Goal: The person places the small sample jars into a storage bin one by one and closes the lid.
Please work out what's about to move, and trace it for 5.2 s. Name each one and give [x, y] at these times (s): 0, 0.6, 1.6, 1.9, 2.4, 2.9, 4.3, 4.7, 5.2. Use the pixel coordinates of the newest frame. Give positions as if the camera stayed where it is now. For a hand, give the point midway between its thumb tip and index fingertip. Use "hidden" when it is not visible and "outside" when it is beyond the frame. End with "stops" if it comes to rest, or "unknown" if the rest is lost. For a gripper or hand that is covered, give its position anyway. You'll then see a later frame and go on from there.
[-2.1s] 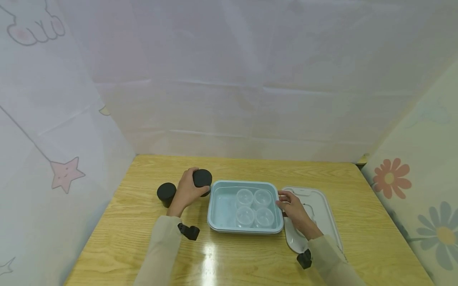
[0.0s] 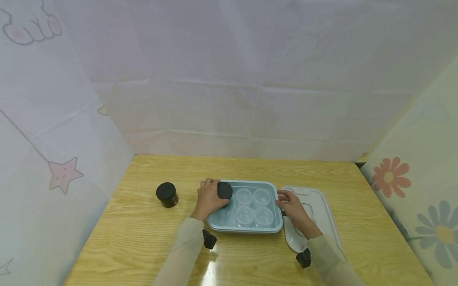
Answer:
small black jar: [167, 195] [167, 195] [168, 193] [168, 193] [167, 193] [168, 193] [197, 187] [210, 193] [221, 202]
left hand: [229, 192] [230, 193] [186, 184] [175, 187] [171, 190] [171, 190] [204, 182] [218, 188] [229, 198]

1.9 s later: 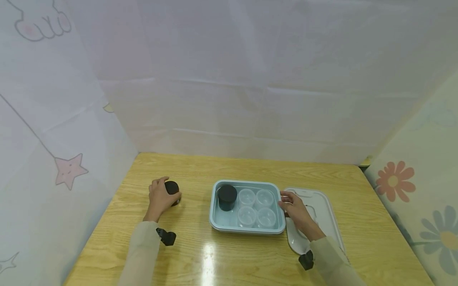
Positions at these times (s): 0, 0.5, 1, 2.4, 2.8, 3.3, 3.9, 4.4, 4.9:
small black jar: [171, 191] [170, 192] [171, 192] [200, 186] [213, 192] [224, 202] [224, 207] [225, 210] [226, 211]
left hand: [178, 186] [174, 188] [174, 189] [207, 182] [220, 188] [232, 198] [231, 204] [231, 210] [232, 212]

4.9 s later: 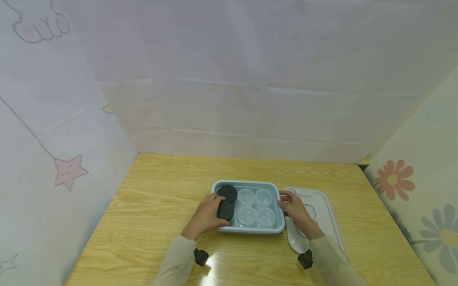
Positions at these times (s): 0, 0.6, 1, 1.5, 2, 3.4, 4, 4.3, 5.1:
left hand: [232, 212] [231, 211] [231, 209] [227, 202] [226, 202] [281, 254] [298, 253] [300, 252] [304, 253]
right hand: [284, 198] [284, 199] [284, 198] [290, 198] [298, 196] [324, 187] [331, 190] stops

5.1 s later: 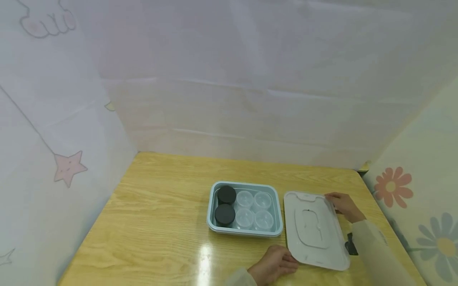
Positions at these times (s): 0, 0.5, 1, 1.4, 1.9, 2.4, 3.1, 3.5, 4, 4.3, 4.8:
white plastic bin lid: [314, 228] [318, 226] [309, 221] [293, 218] [273, 212] [260, 211] [258, 210] [257, 209] [254, 205] [253, 203] [251, 201]
left hand: [301, 257] [298, 252] [282, 237] [260, 224] [237, 213] [222, 208] [218, 208] [217, 206] [215, 205] [214, 202] [209, 199]
right hand: [332, 197] [338, 195] [338, 196] [329, 195] [315, 198] [306, 201] [308, 205] [310, 204] [308, 203] [306, 203] [310, 203]

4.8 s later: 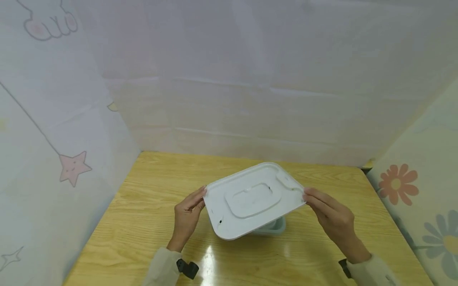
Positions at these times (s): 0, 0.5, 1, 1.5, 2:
white plastic bin lid: [253, 199] [254, 200] [254, 195] [250, 181] [250, 188]
right hand: [312, 201] [316, 203] [317, 189] [297, 159] [285, 164]

